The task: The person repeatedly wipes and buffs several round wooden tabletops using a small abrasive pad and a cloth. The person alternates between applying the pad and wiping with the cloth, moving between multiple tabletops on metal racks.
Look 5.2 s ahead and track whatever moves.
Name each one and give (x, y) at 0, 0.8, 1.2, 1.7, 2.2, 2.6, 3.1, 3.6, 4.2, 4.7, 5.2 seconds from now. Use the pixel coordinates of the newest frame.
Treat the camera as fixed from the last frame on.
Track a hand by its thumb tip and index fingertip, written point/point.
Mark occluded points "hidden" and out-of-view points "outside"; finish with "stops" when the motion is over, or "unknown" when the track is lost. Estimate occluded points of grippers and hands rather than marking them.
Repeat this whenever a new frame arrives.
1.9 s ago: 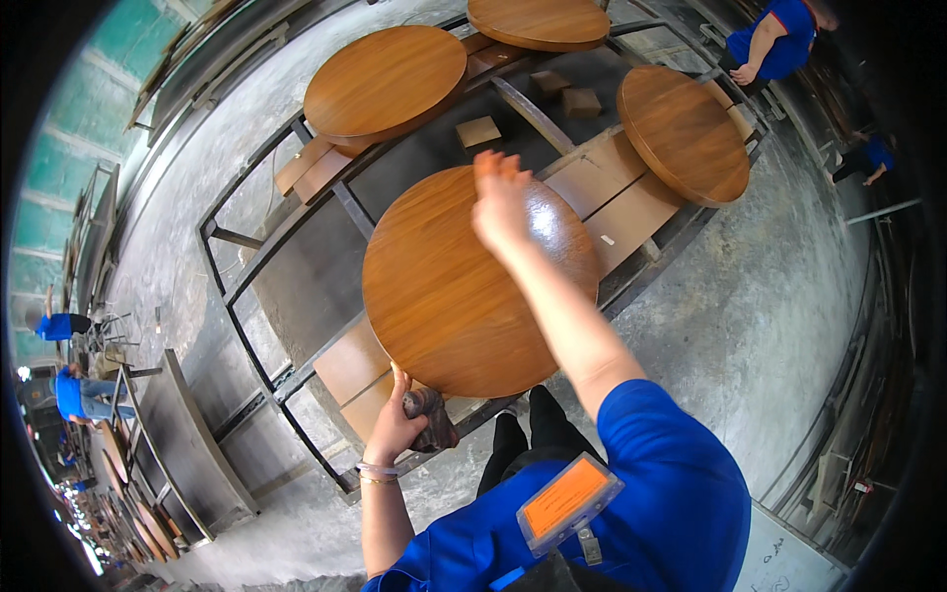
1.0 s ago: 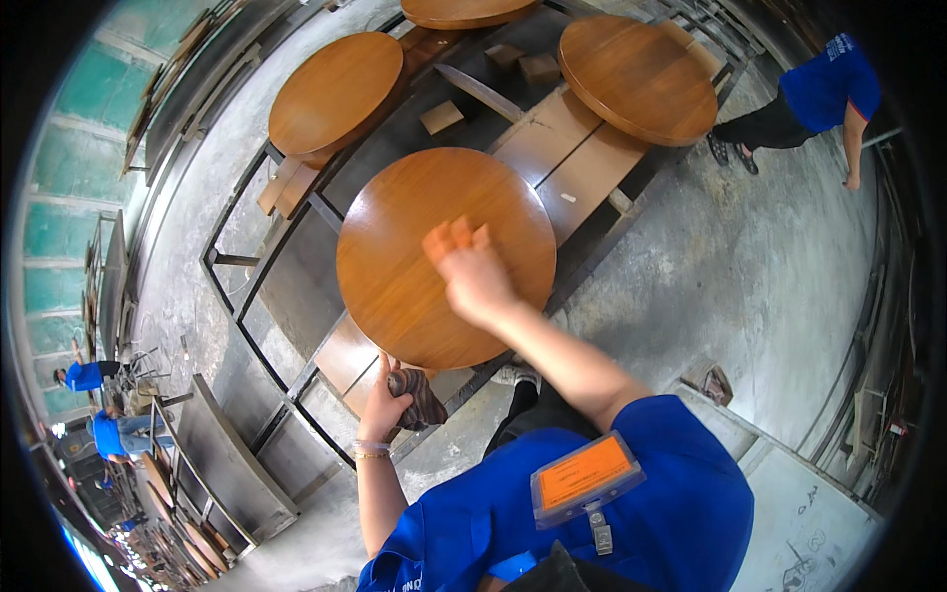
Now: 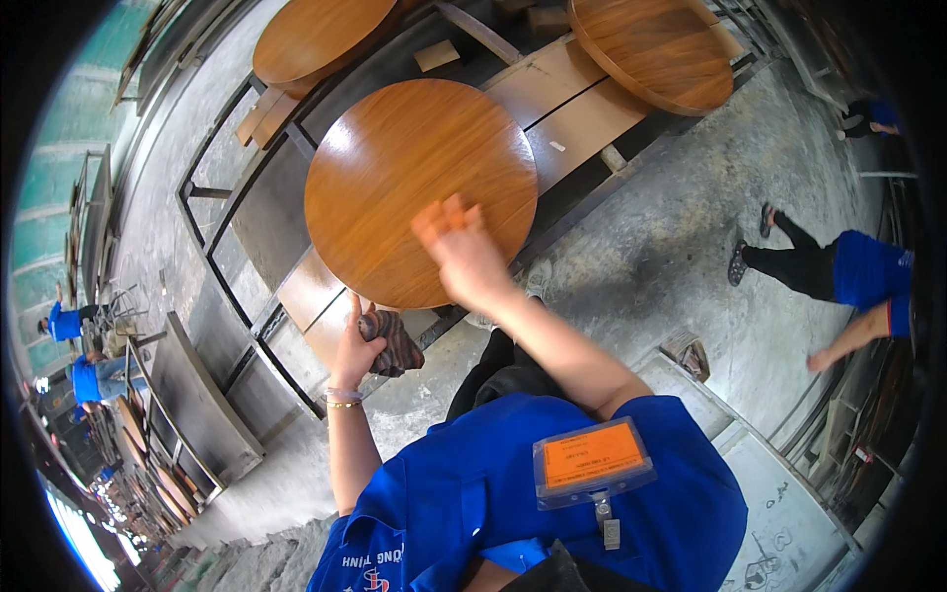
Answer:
striped cloth: (391, 342) (431, 348) (434, 347) (412, 347) (383, 351) (390, 358) (385, 358) (324, 305) (445, 237) (473, 255) (457, 261)
small dark abrasive pad: hidden hidden hidden (535, 95) (531, 131) (489, 145) (559, 134) (611, 130) (628, 89) (633, 75) (638, 67)
left hand: (382, 343)/(353, 292) (422, 353)/(380, 305) (426, 352)/(381, 304) (408, 351)/(373, 310) (378, 353)/(359, 316) (383, 357)/(361, 323) (378, 363)/(355, 323) (332, 316)/(302, 295) (457, 261)/(439, 223) (499, 275)/(485, 245) (463, 281)/(452, 248)
right hand: (447, 251)/(424, 219) (416, 216)/(398, 184) (473, 170)/(459, 129) (547, 87)/(527, 64) (538, 119)/(515, 95) (490, 150)/(478, 108) (410, 212)/(377, 176) (610, 135)/(613, 91) (626, 95)/(617, 53) (630, 77)/(621, 39) (633, 70)/(625, 34)

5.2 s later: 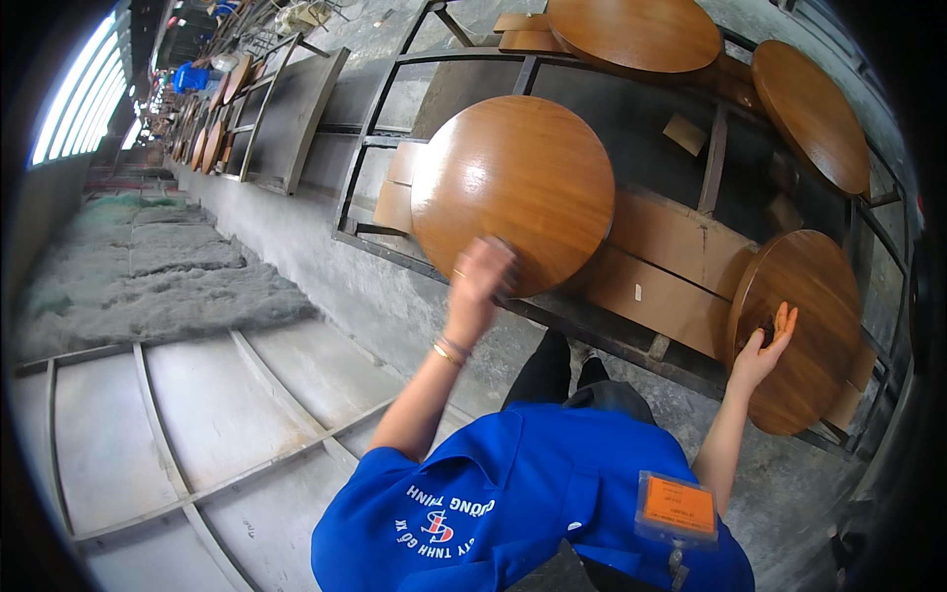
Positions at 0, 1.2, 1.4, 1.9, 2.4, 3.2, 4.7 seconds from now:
striped cloth: (499, 266) (598, 197) (534, 168) (590, 166) (496, 113) (643, 280) (682, 337)
small dark abrasive pad: (767, 334) (755, 363) (765, 363) (773, 373) (784, 403) hidden hidden
left hand: (488, 280)/(506, 257) (595, 214)/(616, 193) (534, 186)/(552, 163) (586, 183)/(608, 160) (497, 120)/(505, 100) (640, 265)/(672, 235) (681, 322)/(698, 288)
right hand: (763, 331)/(794, 307) (753, 361)/(789, 344) (762, 365)/(798, 349) (770, 374)/(807, 363) (780, 402)/(813, 399) (828, 352)/(856, 341) (783, 223)/(794, 190)

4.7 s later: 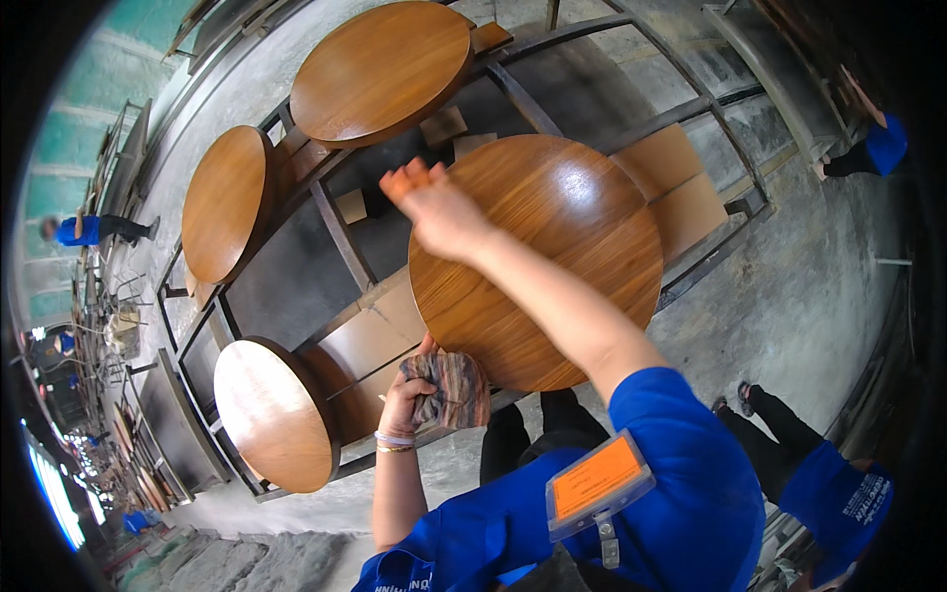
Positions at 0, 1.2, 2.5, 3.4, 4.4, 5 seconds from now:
striped cloth: (448, 389) (423, 393) (431, 400) (431, 397) (434, 397) (450, 345)
left hand: (427, 389)/(429, 337) (404, 393)/(423, 334) (415, 395)/(431, 333) (422, 400)/(431, 334) (426, 399)/(428, 340) (454, 363)/(425, 333)
right hand: (426, 205)/(397, 174) (572, 157)/(572, 108) (603, 246)/(608, 201) (544, 334)/(521, 305) (488, 355)/(457, 333) (741, 218)/(763, 185)

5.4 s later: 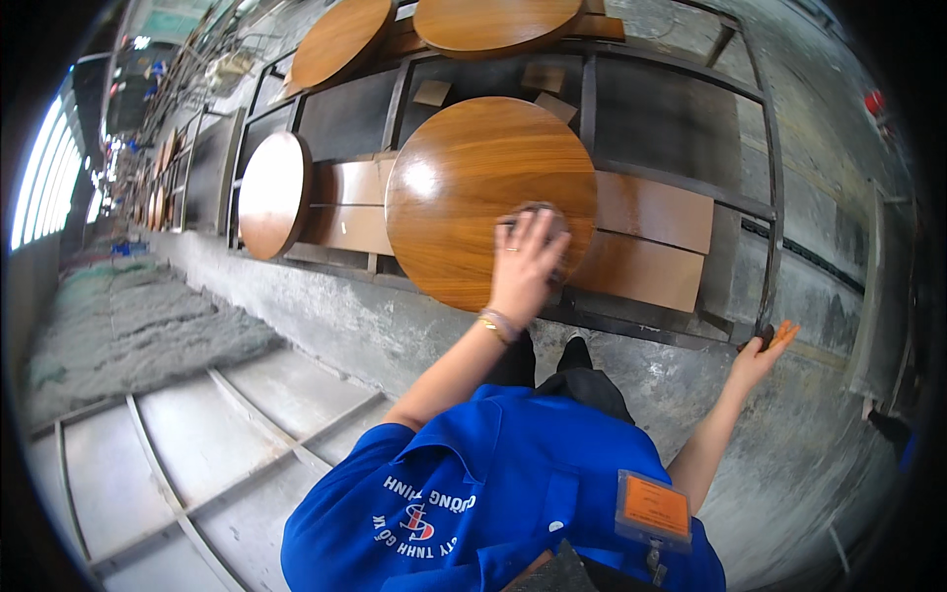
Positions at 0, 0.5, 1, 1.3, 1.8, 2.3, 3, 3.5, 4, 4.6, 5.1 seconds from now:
striped cloth: (539, 231) (540, 267) (557, 289) (386, 206) (529, 198) (612, 194) (604, 159) (572, 145) (604, 210) (518, 275) (421, 278)
small dark abrasive pad: (765, 336) (790, 294) (790, 291) (802, 300) (809, 310) (810, 316) (822, 323) (818, 330) (824, 315) (826, 308) (844, 316)
left hand: (540, 264)/(561, 239) (544, 299)/(565, 276) (563, 326)/(587, 303) (391, 217)/(384, 187) (521, 215)/(540, 182) (604, 211)/(633, 187) (595, 180)/(626, 163) (565, 166)/(590, 144) (607, 231)/(637, 214) (523, 297)/(539, 275) (422, 292)/(433, 268)
right hand: (760, 340)/(798, 326) (786, 297)/(820, 281) (788, 295)/(821, 279) (800, 301)/(832, 288) (805, 312)/(838, 297) (806, 320)/(840, 307) (816, 327)/(850, 318) (814, 327)/(848, 321) (819, 314)/(849, 308) (825, 304)/(848, 298) (841, 314)/(865, 309)

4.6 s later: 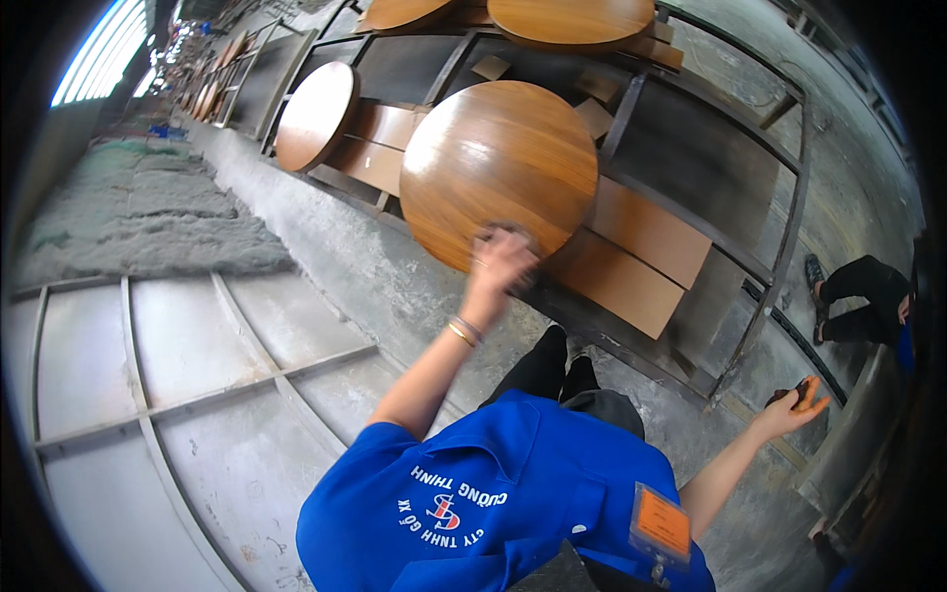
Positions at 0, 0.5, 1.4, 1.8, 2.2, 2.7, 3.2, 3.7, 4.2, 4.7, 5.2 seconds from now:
striped cloth: (509, 253) (422, 229) (618, 340) (730, 427) (774, 410) (844, 302) (875, 227) (839, 144) (810, 75) (762, 9) (732, 26)
small dark abrasive pad: (799, 394) (814, 409) (679, 516) (660, 528) (694, 510) (794, 433) (865, 341) (899, 258) (867, 137) (792, 26) outside
left hand: (508, 274)/(528, 259) (419, 243)/(436, 223) (610, 316)/(631, 315) (742, 404)/(745, 412) (784, 388)/(785, 392) (847, 281)/(847, 288) (873, 206)/(871, 209) (837, 132)/(829, 130) (803, 65)/(799, 66) (756, 2)/(747, 4) (735, 28)/(720, 27)
right hand: (800, 390)/(825, 394) (812, 406)/(838, 411) (685, 522)/(691, 507) (669, 531)/(670, 523) (702, 511)/(701, 503) (793, 457)/(791, 455) (823, 413)/(819, 411) (898, 242)/(898, 246) (861, 122)/(860, 125) (845, 102)/(845, 106) outside

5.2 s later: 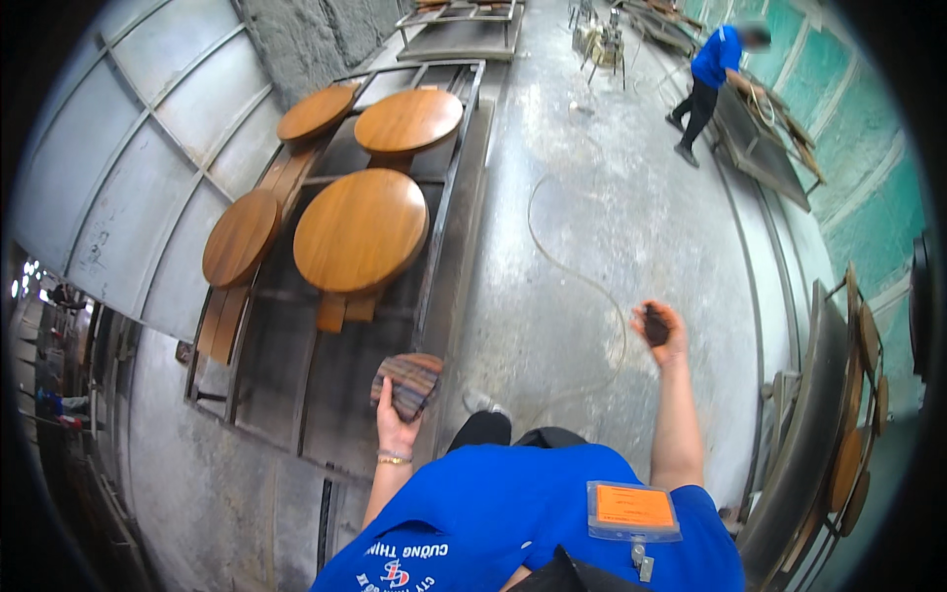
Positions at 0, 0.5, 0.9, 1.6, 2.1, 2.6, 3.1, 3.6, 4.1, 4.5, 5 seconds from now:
striped cloth: (407, 383) (375, 336) (374, 338) (391, 312) (392, 304) (393, 302) (401, 315) (396, 320) (387, 328) (384, 329) (379, 328)
small dark abrasive pad: (654, 326) (441, 227) (360, 193) (350, 187) (343, 183) hidden hidden hidden hidden hidden hidden
left hand: (382, 380)/(398, 368) (351, 336)/(362, 328) (349, 341)/(350, 335) (376, 308)/(371, 310) (384, 304)/(384, 314) (386, 302)/(386, 312) (389, 312)/(389, 318) (382, 310)/(372, 315) (367, 328)/(371, 323) (360, 329)/(366, 323) (352, 324)/(366, 314)
right hand: (663, 309)/(652, 306) (431, 214)/(426, 218) (358, 194)/(347, 190) (354, 198)/(341, 187) (338, 202)/(321, 189) (326, 207)/(310, 191) (339, 208)/(333, 211) (347, 257)/(324, 256) (355, 307)/(326, 303) (373, 234)/(349, 218) (401, 192)/(386, 172)

